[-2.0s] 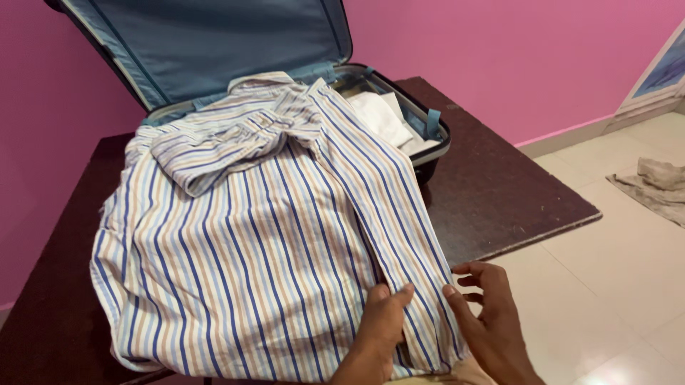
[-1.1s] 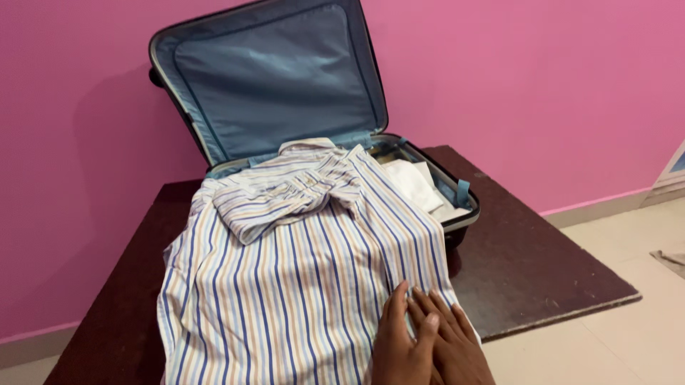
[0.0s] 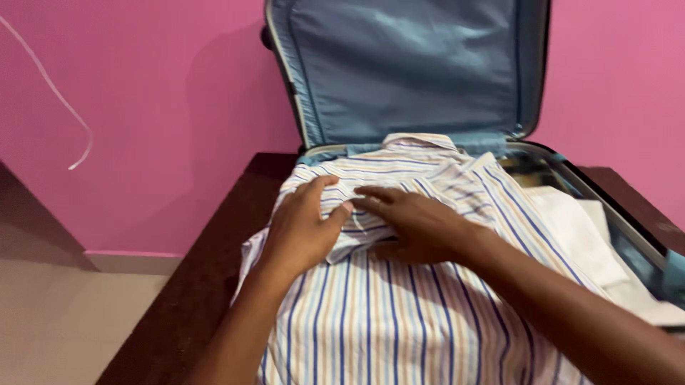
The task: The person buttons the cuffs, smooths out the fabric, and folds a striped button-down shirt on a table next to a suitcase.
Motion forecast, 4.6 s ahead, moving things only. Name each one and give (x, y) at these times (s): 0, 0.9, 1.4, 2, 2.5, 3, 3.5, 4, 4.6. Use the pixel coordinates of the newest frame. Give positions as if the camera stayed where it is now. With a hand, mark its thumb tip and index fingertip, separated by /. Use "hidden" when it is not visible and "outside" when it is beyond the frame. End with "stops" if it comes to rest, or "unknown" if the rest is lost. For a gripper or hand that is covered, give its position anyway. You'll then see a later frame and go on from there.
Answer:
striped button-down shirt: (401, 283) (394, 257) (398, 244) (418, 257) (410, 251) (413, 247) (415, 250) (404, 251) (397, 250)
left hand: (350, 204)/(334, 177) (300, 203)/(275, 199) (319, 189)/(310, 183) (339, 213)/(338, 206) (329, 237)/(313, 233) (327, 230)/(317, 229) (335, 220)/(326, 216) (304, 235)/(272, 257) (277, 254)/(268, 260)
right hand: (375, 254)/(347, 195) (499, 213)/(497, 204) (368, 194)/(353, 185) (371, 225)/(369, 213) (381, 217)/(372, 214) (391, 216)/(383, 215) (346, 233)/(339, 214) (348, 216)/(345, 208) (355, 207)/(353, 198)

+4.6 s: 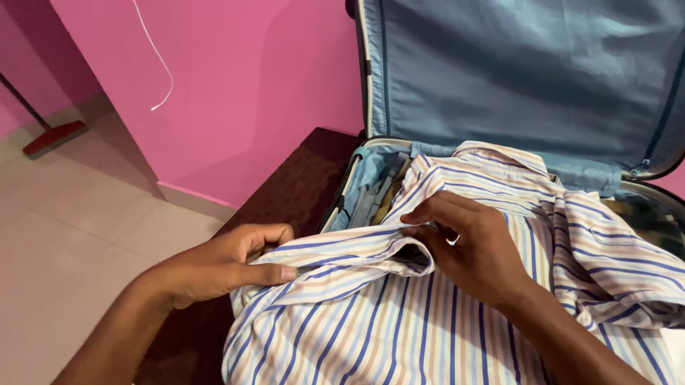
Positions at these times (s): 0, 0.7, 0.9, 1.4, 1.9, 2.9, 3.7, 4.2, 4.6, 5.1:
striped button-down shirt: (455, 310) (452, 308) (449, 308) (471, 309) (492, 293) (495, 280) (513, 269) (504, 272) (500, 268) (508, 265)
left hand: (297, 277)/(288, 276) (227, 247)/(233, 221) (208, 206)/(207, 186) (282, 109)/(281, 80) (485, 162)/(477, 126) (443, 182)/(434, 180) (434, 202)/(421, 177) (420, 192)/(410, 176) (415, 184)/(414, 193) (421, 181)/(415, 197)
right hand: (410, 233)/(409, 220) (419, 220)/(422, 210) (426, 215)/(426, 205) (427, 240)/(420, 210) (486, 199)/(487, 161) (498, 244)/(502, 212) (589, 260)/(586, 240) (493, 219)/(503, 198) (515, 209)/(514, 182) (517, 200)/(512, 183)

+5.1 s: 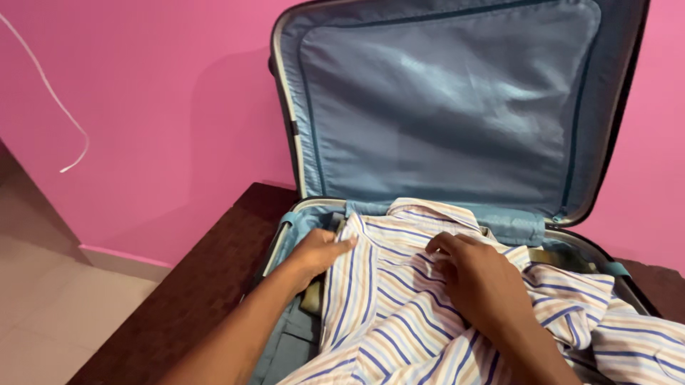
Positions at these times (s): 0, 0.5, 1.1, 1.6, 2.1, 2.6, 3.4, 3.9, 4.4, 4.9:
striped button-down shirt: (439, 326) (437, 332) (417, 340) (415, 357) (421, 354) outside outside outside outside outside
left hand: (355, 238)/(351, 253) (349, 245)/(345, 257) (353, 243)/(332, 259) (353, 238)/(336, 251) (351, 239)/(334, 229) (329, 315)/(320, 284) outside outside outside outside
right hand: (439, 262)/(434, 244) (445, 263)/(439, 244) (396, 292)/(394, 274) (382, 314)/(378, 299) (384, 307)/(379, 292) (382, 293)/(372, 282) outside/(314, 382) outside outside outside

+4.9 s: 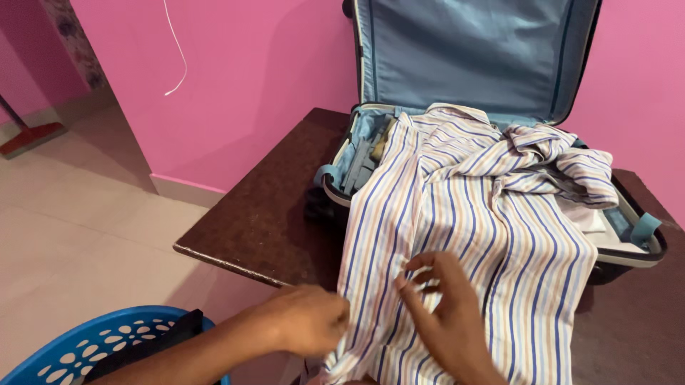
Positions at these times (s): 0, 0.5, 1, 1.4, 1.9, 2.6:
left hand: (339, 332)/(338, 328) (362, 303)/(354, 281) (373, 249)/(377, 235) (367, 242)/(376, 231) (372, 248)/(375, 239) (347, 315)/(330, 294)
right hand: (397, 283)/(411, 267) (357, 347)/(390, 297) (374, 355)/(391, 310) (442, 304)/(459, 282) (398, 314)/(460, 280) (454, 362)/(450, 352)

